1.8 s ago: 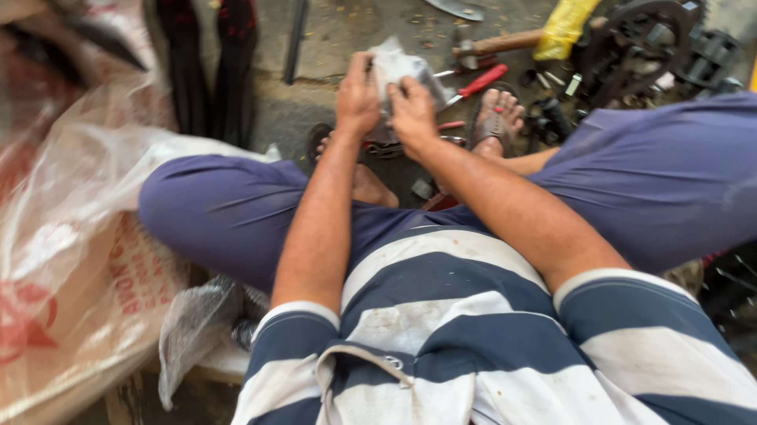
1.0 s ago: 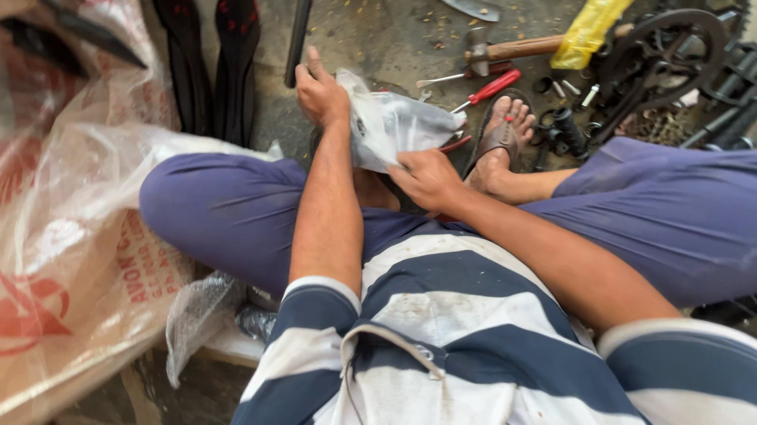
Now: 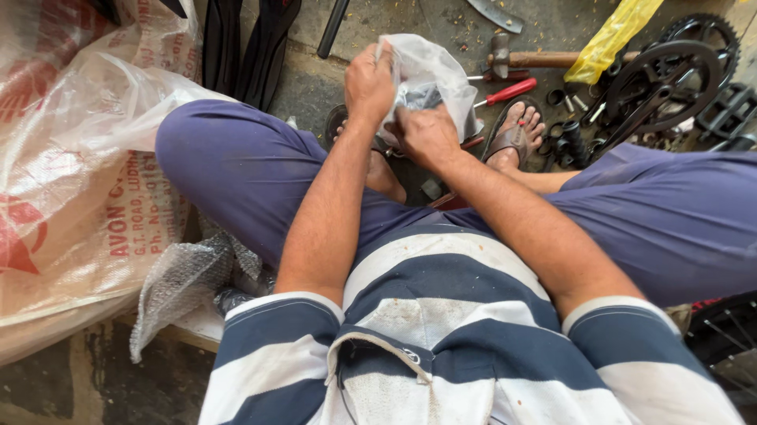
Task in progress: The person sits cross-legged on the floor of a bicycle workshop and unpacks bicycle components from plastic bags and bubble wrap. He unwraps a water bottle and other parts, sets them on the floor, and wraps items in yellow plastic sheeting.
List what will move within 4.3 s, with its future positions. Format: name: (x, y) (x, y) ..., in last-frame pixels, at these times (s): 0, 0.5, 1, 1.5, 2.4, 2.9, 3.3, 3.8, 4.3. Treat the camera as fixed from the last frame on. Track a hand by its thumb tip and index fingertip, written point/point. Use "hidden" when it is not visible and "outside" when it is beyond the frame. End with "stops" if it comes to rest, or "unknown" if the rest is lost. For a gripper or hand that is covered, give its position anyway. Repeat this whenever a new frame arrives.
clear plastic bag: (428, 85) (430, 98) (448, 101) (450, 121) (471, 103) (461, 124) (468, 131) (442, 120) (438, 111)
white and red Avon parts packet: hidden hidden hidden (446, 130) outside (552, 37) stops
small black bicycle part: hidden hidden hidden hidden (446, 109) (446, 109) (464, 111) (486, 113) hidden
left hand: (387, 41)/(397, 62) (383, 31)/(399, 47) (404, 45)/(401, 71) (442, 60)/(434, 69) (443, 71)/(439, 88) (435, 59)/(428, 84) (444, 73)/(435, 86) (424, 49)/(417, 70) (409, 32)/(401, 56)
right hand: (387, 128)/(404, 118) (418, 158)/(429, 155) (410, 124)/(400, 100) (451, 150)/(464, 109) outside (611, 1)/outside (429, 135)/(421, 99) (462, 150)/(472, 131) (550, 127)/(571, 107)

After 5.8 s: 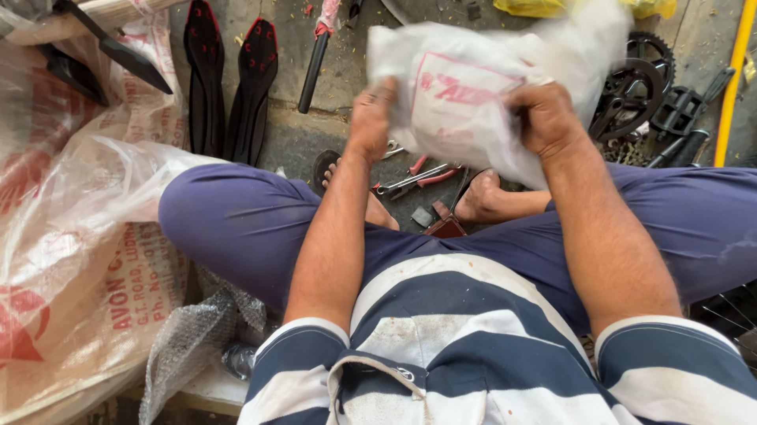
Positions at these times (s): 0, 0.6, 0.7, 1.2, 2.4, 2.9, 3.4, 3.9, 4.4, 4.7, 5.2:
clear plastic bag: (414, 77) (394, 68) (383, 73) (350, 27) (442, 44) (388, 19) hidden hidden hidden hidden hidden
white and red Avon parts packet: (473, 106) (525, 90) (519, 95) (521, 117) (525, 122) (525, 122) (525, 122) (525, 122) (525, 122) (525, 122) (511, 120)
translucent bag stuffed with plastic wrappers: (154, 177) (154, 177) (154, 177) (154, 177) (181, 170) (216, 86) (332, 139) (365, 157) (257, 163) (175, 183) (182, 211)
left hand: (393, 77)/(405, 83) (318, 59)/(321, 82) (305, 57)/(307, 84) (267, 50)/(283, 48) (92, 169)/(57, 163) (210, 145)/(171, 82) (319, 199)/(317, 156) (360, 230)/(368, 188) (169, 200)/(163, 191) (55, 265)/(53, 255) (88, 310)/(69, 318)
right hand: (510, 96)/(506, 87) (582, 71)/(558, 38) (571, 79)/(548, 55) (524, 114)/(538, 97) (446, 88)/(443, 79) (378, 130)/(353, 106) (301, 213)/(262, 206) (349, 215)/(324, 206) (376, 203)/(320, 190) (477, 70)/(486, 36) (503, 131)/(511, 106)

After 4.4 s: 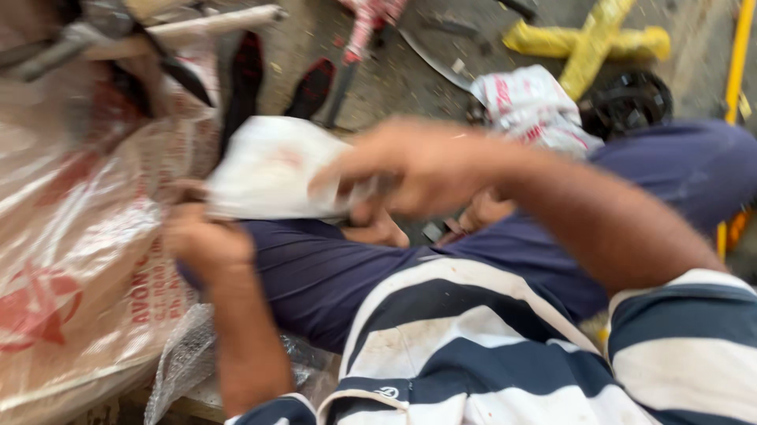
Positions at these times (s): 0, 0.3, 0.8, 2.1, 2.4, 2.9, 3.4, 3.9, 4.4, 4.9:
white and red Avon parts packet: (544, 130) (544, 130) (517, 141) (441, 115) (459, 73) (427, 109) (428, 91) (433, 91) (437, 100) (436, 91)
translucent bag stuffed with plastic wrappers: (278, 171) (195, 190) (193, 231) stops
black brake set with coiled cable: hidden hidden hidden hidden hidden (419, 130) (418, 111) (422, 109) (435, 118) (435, 110)
left hand: (195, 200)/(191, 191) (78, 259)/(77, 251) (105, 302)/(86, 310) (425, 117)/(411, 131) (443, 129)/(425, 133) (381, 118)/(376, 118) (422, 129)/(419, 128) (427, 131)/(418, 134) (393, 111)/(397, 118) (388, 121)/(391, 127)
right hand: (392, 202)/(341, 188) (485, 97)/(493, 67) (509, 155)/(516, 132) (427, 137)/(433, 139) (465, 96)/(475, 89) (476, 117)/(468, 106) (427, 131)/(438, 123) (412, 117)/(397, 124) (434, 119)/(431, 113) (441, 121)/(440, 114)

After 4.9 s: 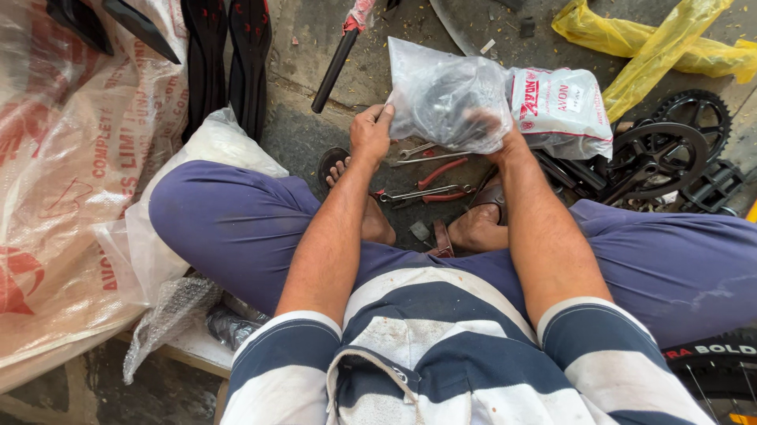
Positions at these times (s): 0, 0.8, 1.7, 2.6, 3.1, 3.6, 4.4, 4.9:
white and red Avon parts packet: (450, 97) (441, 88) (421, 83) (402, 96) (402, 91) (351, 100) (323, 84) (256, 136)
black brake set with coiled cable: (450, 100) (449, 103) (439, 148) (448, 133) stops
left hand: (392, 103)/(397, 106) (424, 121)/(389, 100) (412, 106)/(406, 103) (353, 148)/(351, 137) (334, 137)/(328, 132) (372, 147)/(317, 89) (258, 98)/(269, 68) (226, 140)/(218, 133)
right hand: (454, 114)/(455, 102) (462, 84)/(462, 72) (469, 134)/(480, 109) (463, 77)/(458, 66) (474, 61)/(474, 52) (372, 89)/(371, 74) (361, 95)/(350, 63) (301, 213)/(274, 176)

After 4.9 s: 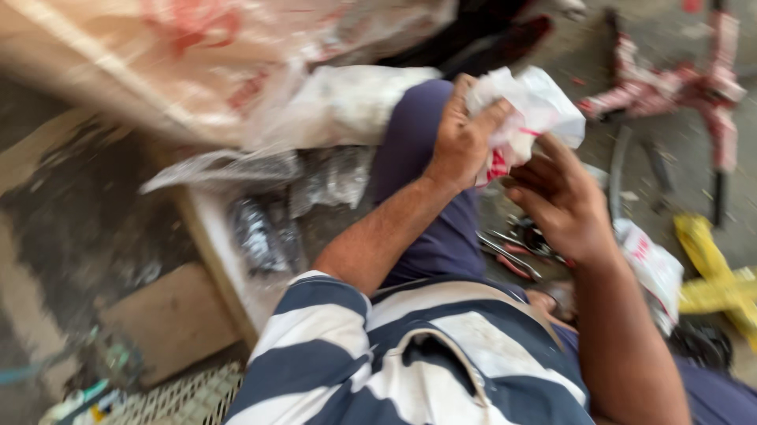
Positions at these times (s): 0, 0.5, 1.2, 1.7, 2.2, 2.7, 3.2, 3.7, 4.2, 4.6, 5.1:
white and red Avon parts packet: (648, 272) (648, 272) (648, 272) (648, 272) (648, 272) (648, 272) (642, 275) (712, 242) (653, 241) (591, 222) (582, 222)
white and red Avon parts packet: (520, 118) (280, 134) (325, 206) hidden hidden hidden hidden hidden hidden hidden hidden
translucent bag stuffed with plastic wrappers: (343, 106) (343, 106) (364, 158) (357, 173) (365, 168) (350, 210) (475, 155) stops
left hand: (502, 102)/(493, 93) (278, 119)/(276, 104) (328, 211)/(337, 188) (356, 194)/(368, 189) (353, 196)/(364, 191) (377, 191)/(388, 183) (282, 239)/(281, 217) (586, 279)/(638, 238) (610, 254)/(619, 227) (558, 214)/(546, 213) (564, 224)/(545, 221)
right hand: (511, 192)/(523, 152) (480, 192)/(480, 163) (352, 159)/(352, 161) (332, 227)/(327, 215) (330, 220)/(323, 206) (480, 223)/(479, 189) (616, 264)/(617, 262) (714, 252)/(716, 240) (624, 234)/(632, 223) (563, 233)/(592, 226) (581, 232)/(587, 232)

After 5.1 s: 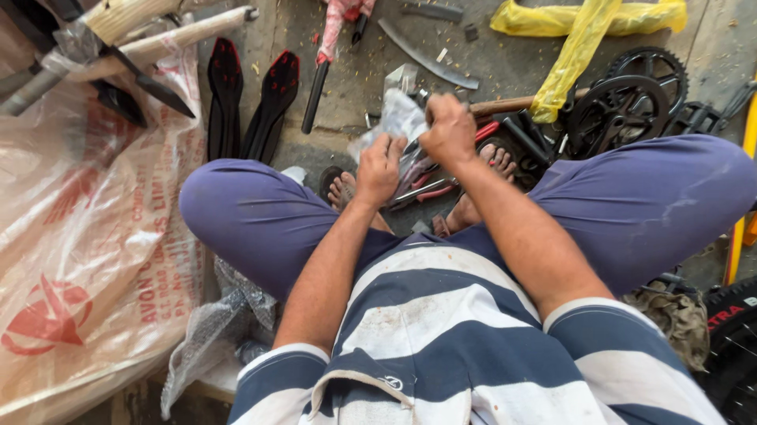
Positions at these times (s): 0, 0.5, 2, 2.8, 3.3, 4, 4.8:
white and red Avon parts packet: (396, 130) (468, 90) (424, 122) (410, 107) (444, 100) (408, 108) (323, 94)
black brake set with coiled cable: hidden hidden (422, 122) hidden hidden (438, 146) (403, 119)
left hand: (400, 137)/(393, 148) (375, 130)/(370, 134) (375, 116)/(379, 121) (431, 121)/(423, 124) (383, 100)/(403, 100) (370, 94)/(373, 100) (313, 90)/(296, 77)
right hand: (425, 123)/(427, 119) (492, 90)/(494, 86) (474, 108)/(480, 101) (425, 131)/(427, 113) (454, 91)/(444, 86) (441, 141)/(439, 113) (449, 82)/(450, 79)

